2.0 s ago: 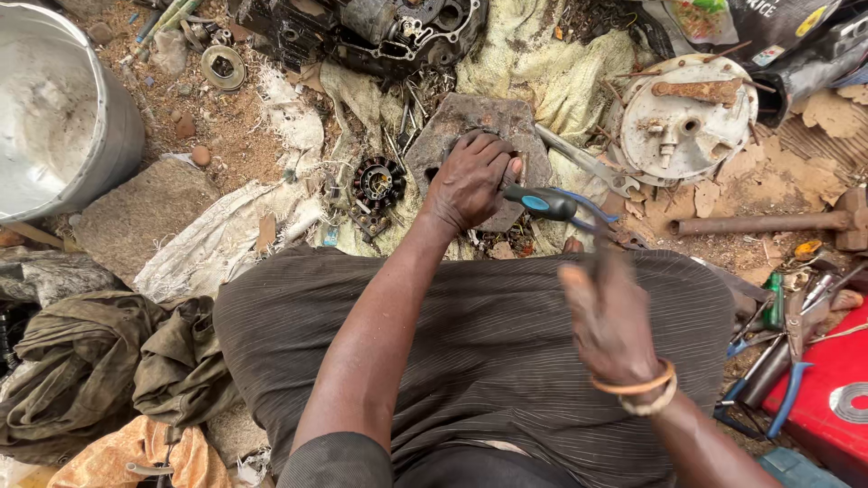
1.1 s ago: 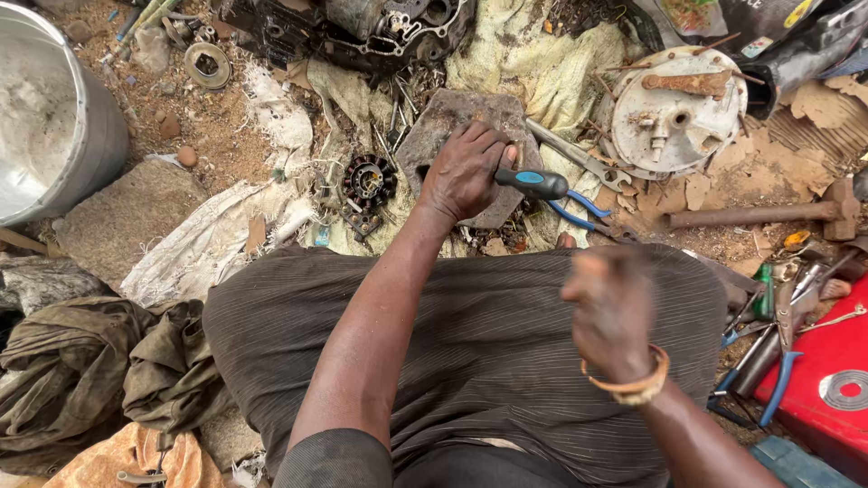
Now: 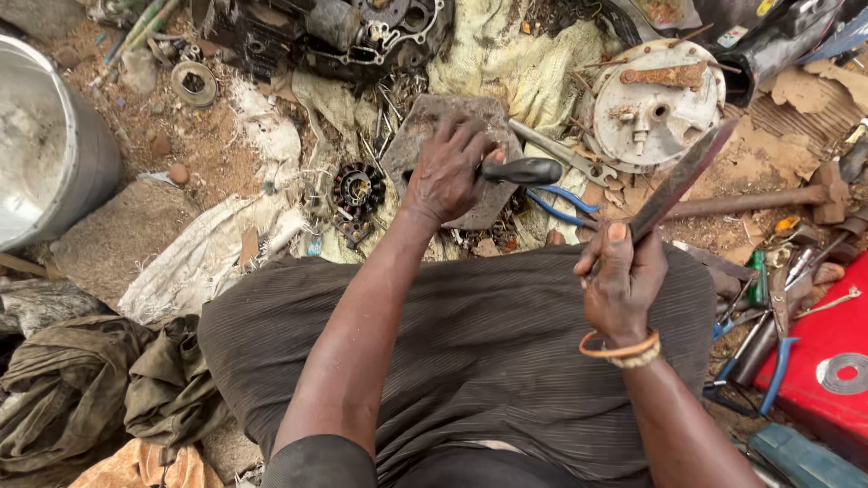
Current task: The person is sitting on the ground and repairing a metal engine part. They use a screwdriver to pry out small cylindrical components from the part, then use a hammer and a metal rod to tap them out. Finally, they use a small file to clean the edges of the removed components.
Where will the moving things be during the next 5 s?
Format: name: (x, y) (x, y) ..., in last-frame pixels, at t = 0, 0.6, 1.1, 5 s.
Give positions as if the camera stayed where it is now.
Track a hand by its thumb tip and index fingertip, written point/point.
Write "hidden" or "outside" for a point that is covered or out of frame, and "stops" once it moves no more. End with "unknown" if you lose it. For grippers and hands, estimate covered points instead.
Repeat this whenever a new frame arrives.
black and teal screwdriver: (515, 171) (375, 121) (480, 176) (750, 220)
flat dark metal file: (674, 187) (639, 164) (638, 171) (547, 201)
metal rocker arm holder engine part: (461, 146) (480, 162) (480, 153) (464, 145)
left hand: (493, 156)/(483, 151) (438, 111)/(452, 132) (470, 185)/(478, 135) unknown
right hand: (621, 232)/(604, 243) (609, 191)/(592, 211) (614, 188)/(592, 208) (722, 323)/(748, 316)

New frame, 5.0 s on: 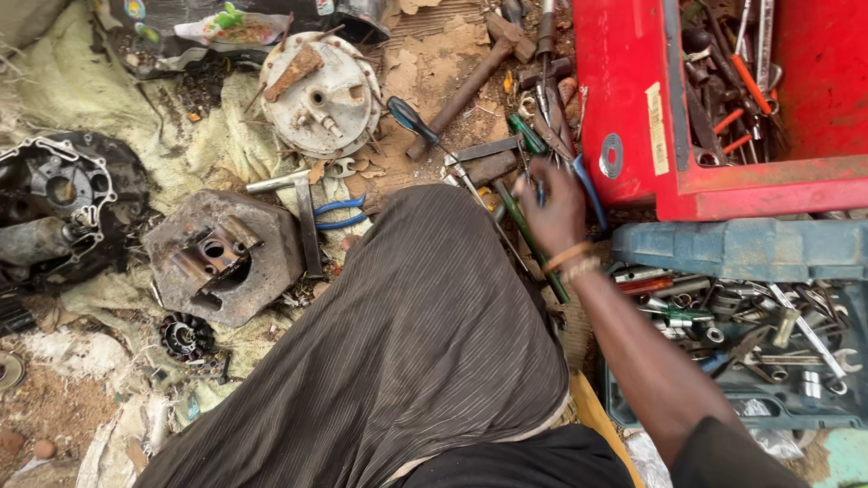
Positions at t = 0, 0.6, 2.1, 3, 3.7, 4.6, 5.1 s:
flat dark metal file: (308, 228) (308, 228) (306, 171) (273, 147) hidden hidden (379, 34)
silver metal rod: (547, 38) hidden (256, 177) (330, 70) (336, 58) (351, 71) (344, 71)
blue-handled small tool: (538, 191) (511, 195) stops
right hand: (521, 191)/(533, 170) (516, 15)/(521, 10) (311, 197)/(329, 152) (326, 140)/(340, 126) (295, 170)/(304, 153) (329, 114)/(318, 132) (424, 75)/(436, 85)

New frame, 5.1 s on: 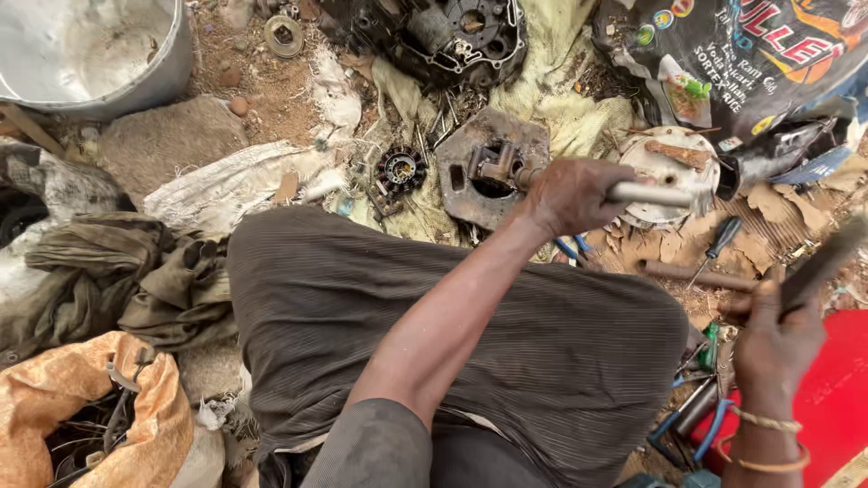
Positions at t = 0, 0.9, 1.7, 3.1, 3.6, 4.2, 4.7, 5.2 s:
flat dark metal file: (818, 267) (618, 249) (520, 292) hidden hidden hidden (679, 344) (679, 344)
silver metal rod: (627, 192) (677, 213) (527, 212) (605, 142) (558, 193) (554, 232) (599, 245) (599, 245)
green-handled hammer: (738, 341) (738, 341) (738, 341) (738, 341) (738, 341) (738, 341) (738, 341) (790, 412)
left hand: (630, 198)/(627, 199) (469, 141)/(470, 144) (354, 166)/(357, 166) (239, 187)/(204, 165) (238, 180)/(202, 160) (293, 149)/(275, 132) (323, 146)/(313, 133) (324, 164)/(315, 150)
right hand: (758, 294)/(749, 304) (594, 236)/(580, 238) (515, 251)/(515, 256) (603, 168)/(612, 173) (595, 186)/(601, 189) (588, 263)/(604, 249) (686, 421)/(698, 439) (730, 428)/(711, 436)

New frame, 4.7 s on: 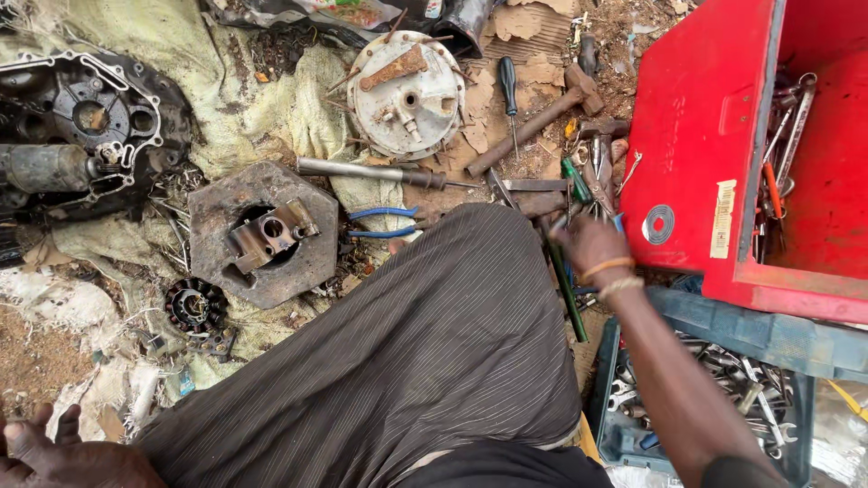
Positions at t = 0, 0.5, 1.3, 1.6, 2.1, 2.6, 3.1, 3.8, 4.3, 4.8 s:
green-handled hammer: (559, 264) (582, 202) (295, 85) (347, 142) (377, 218) (387, 287) (395, 298) (395, 298) (395, 298) (401, 310)
blue-handled small tool: (555, 229) (555, 229) (555, 229) (555, 229) (555, 229) (555, 229) (555, 229) (607, 274) hidden hidden
left hand: (22, 418)/outside (58, 416)/(34, 414) (43, 417)/(34, 406) (26, 429)/(17, 414) (17, 444)/(20, 423) (23, 425)/(30, 407) (16, 395)/(15, 381) (31, 421)/(37, 414) (52, 416)/(58, 408) unknown
right hand: (560, 232)/(578, 233) (581, 215)/(578, 231) (325, 126)/(314, 98) (353, 180)/(357, 151) (377, 243)/(405, 215) (377, 298)/(390, 286) (566, 257)/(574, 251) (607, 286)/(619, 274) outside (476, 342)/(472, 324)

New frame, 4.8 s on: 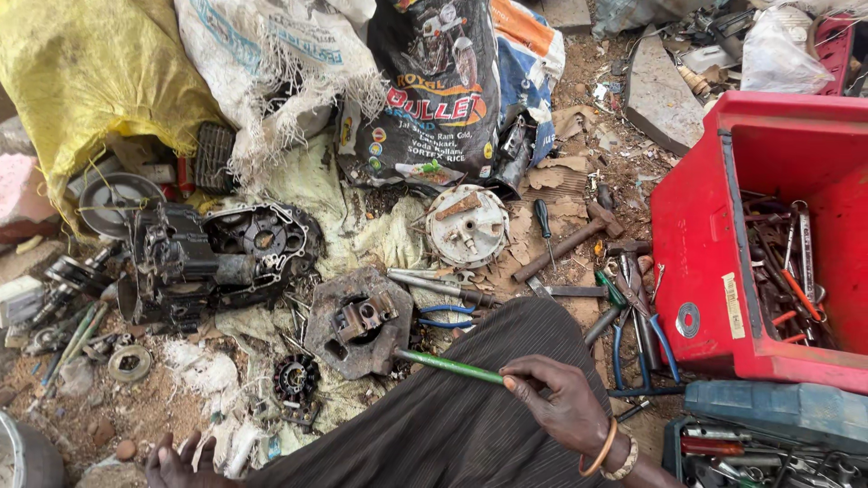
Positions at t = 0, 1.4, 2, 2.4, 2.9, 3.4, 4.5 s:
metal rocker arm holder engine part: (364, 316) (352, 304) (349, 331) (346, 332) (348, 332) (357, 329) (402, 318)
green-handled hammer: (448, 365) (417, 387) (406, 382) stops
right hand: (507, 378)/(503, 366) (409, 406)/(408, 385) (404, 352)/(401, 336) (392, 363)/(393, 347) (395, 365)/(394, 352) (378, 394)/(386, 331) (414, 337)/(391, 307)

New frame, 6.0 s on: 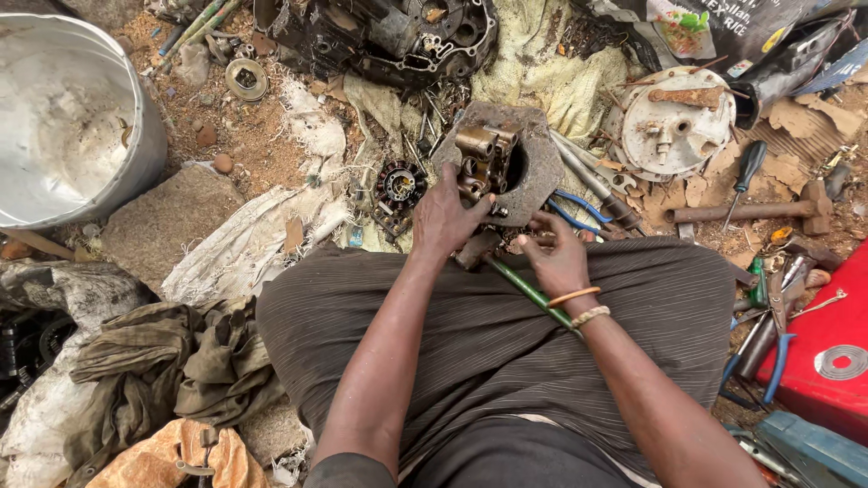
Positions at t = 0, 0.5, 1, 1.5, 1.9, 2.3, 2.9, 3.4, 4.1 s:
metal rocker arm holder engine part: (484, 163) (488, 157) (504, 158) (515, 160) (561, 187) (570, 210) (598, 211) (609, 263) outside
left hand: (491, 199)/(452, 169) (503, 197)/(458, 163) (520, 203)/(479, 172) (497, 185)/(502, 187) (506, 207)/(531, 215) (518, 245)/(555, 214) (542, 269)/(551, 205) (573, 356)/(547, 238) (283, 190)/(287, 156)
right hand: (519, 239)/(530, 218) (567, 213)/(576, 206) (418, 313)/(425, 261) (637, 321)/(636, 307) (592, 262)/(614, 223) (566, 283)/(600, 227) (599, 276)/(603, 230) (612, 312)/(578, 257) outside

